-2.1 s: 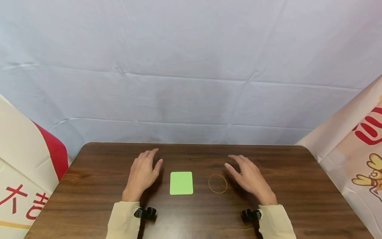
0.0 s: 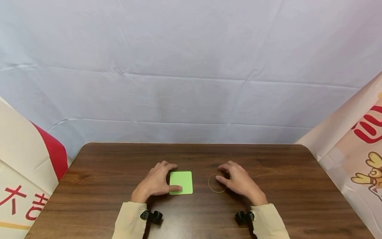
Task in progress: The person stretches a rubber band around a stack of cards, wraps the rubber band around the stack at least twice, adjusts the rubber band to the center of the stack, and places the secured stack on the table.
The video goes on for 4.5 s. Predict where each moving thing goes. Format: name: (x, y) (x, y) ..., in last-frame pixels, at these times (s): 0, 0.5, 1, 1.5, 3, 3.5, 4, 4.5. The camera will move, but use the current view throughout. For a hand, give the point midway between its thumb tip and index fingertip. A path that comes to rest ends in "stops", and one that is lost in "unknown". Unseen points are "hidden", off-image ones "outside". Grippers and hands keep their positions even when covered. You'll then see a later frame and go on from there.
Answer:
stack of green and yellow square cards: (181, 183) (181, 183) (181, 182) (182, 183) (182, 177) stops
thin tan rubber band: (217, 183) (217, 183) (217, 183) (217, 183) (218, 183) (217, 185) (217, 180) (218, 166)
right hand: (221, 173) (220, 175) (220, 175) (221, 176) (223, 175) (220, 179) (220, 173) (220, 164)

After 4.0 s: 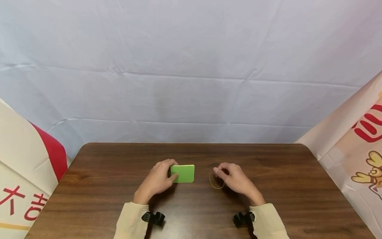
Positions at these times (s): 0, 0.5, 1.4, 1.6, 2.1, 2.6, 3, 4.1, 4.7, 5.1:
stack of green and yellow square cards: (183, 174) (183, 175) (183, 175) (182, 174) (183, 171) (185, 171) (187, 170) (194, 175) (199, 181) (199, 185)
thin tan rubber band: (217, 179) (218, 166) (229, 160) (227, 162) (220, 166) (213, 173) (211, 175) (209, 177) (209, 179) (205, 184)
left hand: (183, 172) (182, 174) (182, 176) (181, 175) (181, 175) (184, 174) (186, 174) (194, 178) (198, 185) (197, 188)
right hand: (220, 173) (220, 164) (229, 156) (227, 157) (218, 164) (210, 173) (208, 175) (207, 177) (205, 179) (203, 184)

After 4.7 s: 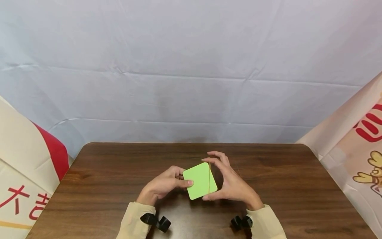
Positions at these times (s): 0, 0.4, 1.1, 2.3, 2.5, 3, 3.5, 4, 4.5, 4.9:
stack of green and yellow square cards: (200, 181) (200, 185) (201, 183) (200, 181) (201, 182) (203, 183) (204, 180) (196, 162) (188, 157) (182, 155)
thin tan rubber band: (209, 179) (206, 183) (207, 182) (207, 181) (206, 182) (205, 183) (204, 182) (198, 174) (192, 174) (189, 175)
left hand: (199, 184) (198, 188) (199, 184) (200, 180) (201, 181) (202, 182) (203, 177) (195, 164) (187, 160) (183, 158)
right hand: (206, 179) (204, 184) (205, 184) (204, 182) (204, 184) (202, 186) (201, 186) (200, 184) (196, 191) (194, 198)

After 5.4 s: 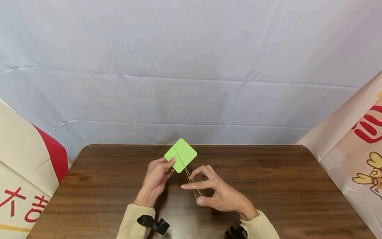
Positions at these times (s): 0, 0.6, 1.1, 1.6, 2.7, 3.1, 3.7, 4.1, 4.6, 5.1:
stack of green and yellow square cards: (181, 155) (178, 152) (173, 146) (173, 146) (185, 166) (189, 174) (193, 181) stops
thin tan rubber band: (187, 173) (186, 166) (183, 156) (182, 157) (191, 175) (189, 176) (193, 180) stops
left hand: (181, 158) (179, 155) (175, 149) (175, 148) (183, 165) (188, 172) (191, 180) (190, 182) (193, 184) (193, 184)
right hand: (194, 195) (197, 175) (199, 167) (199, 168) (204, 173) (205, 176) (207, 175) (205, 175) (203, 177) (201, 181)

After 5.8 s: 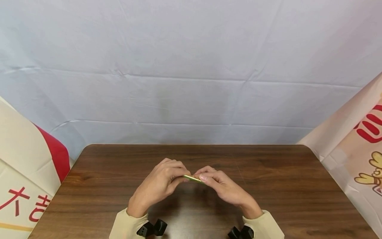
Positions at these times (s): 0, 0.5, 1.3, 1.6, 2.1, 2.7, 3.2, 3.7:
thin tan rubber band: (197, 178) (196, 176) (196, 174) (197, 173) (197, 172) (195, 180) (194, 184) (196, 186)
left hand: (195, 180) (195, 178) (192, 173) (192, 172) (191, 172) (193, 178) (193, 185) (196, 186)

